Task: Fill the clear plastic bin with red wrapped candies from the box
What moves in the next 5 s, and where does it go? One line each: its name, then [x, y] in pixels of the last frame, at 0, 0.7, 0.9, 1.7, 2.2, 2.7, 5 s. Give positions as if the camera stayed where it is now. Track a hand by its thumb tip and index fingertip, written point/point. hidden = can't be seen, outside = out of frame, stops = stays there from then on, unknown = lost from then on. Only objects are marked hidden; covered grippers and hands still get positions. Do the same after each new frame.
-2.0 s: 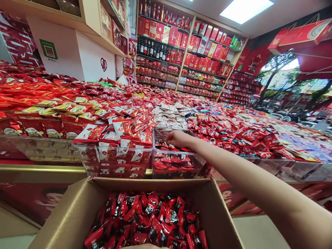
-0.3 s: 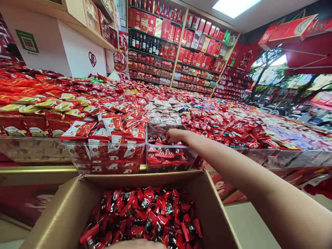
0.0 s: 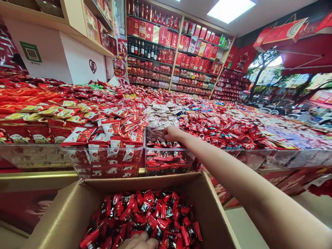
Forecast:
red and black wrapped candy: hidden hidden [167, 222] [165, 203] [176, 169] [171, 143] hidden
right hand: [165, 137]/[164, 137] [170, 247]/[167, 229] [169, 212]/[168, 214] [180, 211]/[175, 211] [194, 179]/[187, 175] [177, 147]/[175, 147] [173, 159]/[172, 152]

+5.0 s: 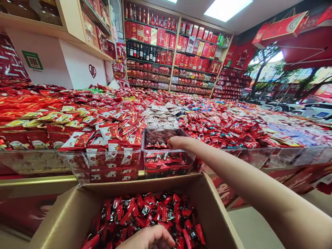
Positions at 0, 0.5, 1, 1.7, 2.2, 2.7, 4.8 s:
red and black wrapped candy: hidden hidden [162, 229] [162, 212] [162, 210] [161, 201] hidden
right hand: [173, 161]/[172, 154] [172, 157]/[172, 152] [165, 157]/[168, 158] [157, 226]/[164, 230] [168, 210]/[161, 212] [170, 193]/[172, 185] [181, 153]/[181, 152]

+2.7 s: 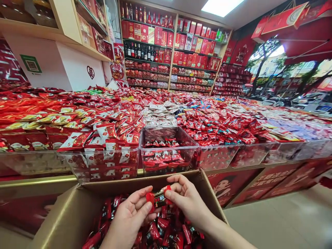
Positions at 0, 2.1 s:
left hand: [156, 201]/[153, 187] [156, 205]/[158, 205]
right hand: [166, 190]/[170, 182] [179, 151]/[179, 150]

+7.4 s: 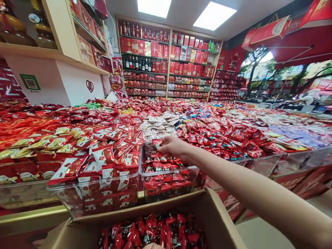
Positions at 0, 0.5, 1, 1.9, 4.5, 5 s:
red and black wrapped candy: [157, 145] [148, 153] hidden hidden hidden hidden
red and black wrapped candy: hidden hidden [138, 227] [146, 229] hidden hidden
right hand: [158, 149]/[160, 146] [149, 162]/[151, 156] [149, 148]/[151, 149] [157, 234]/[150, 235] [165, 247]/[164, 239] [167, 221]/[169, 229]

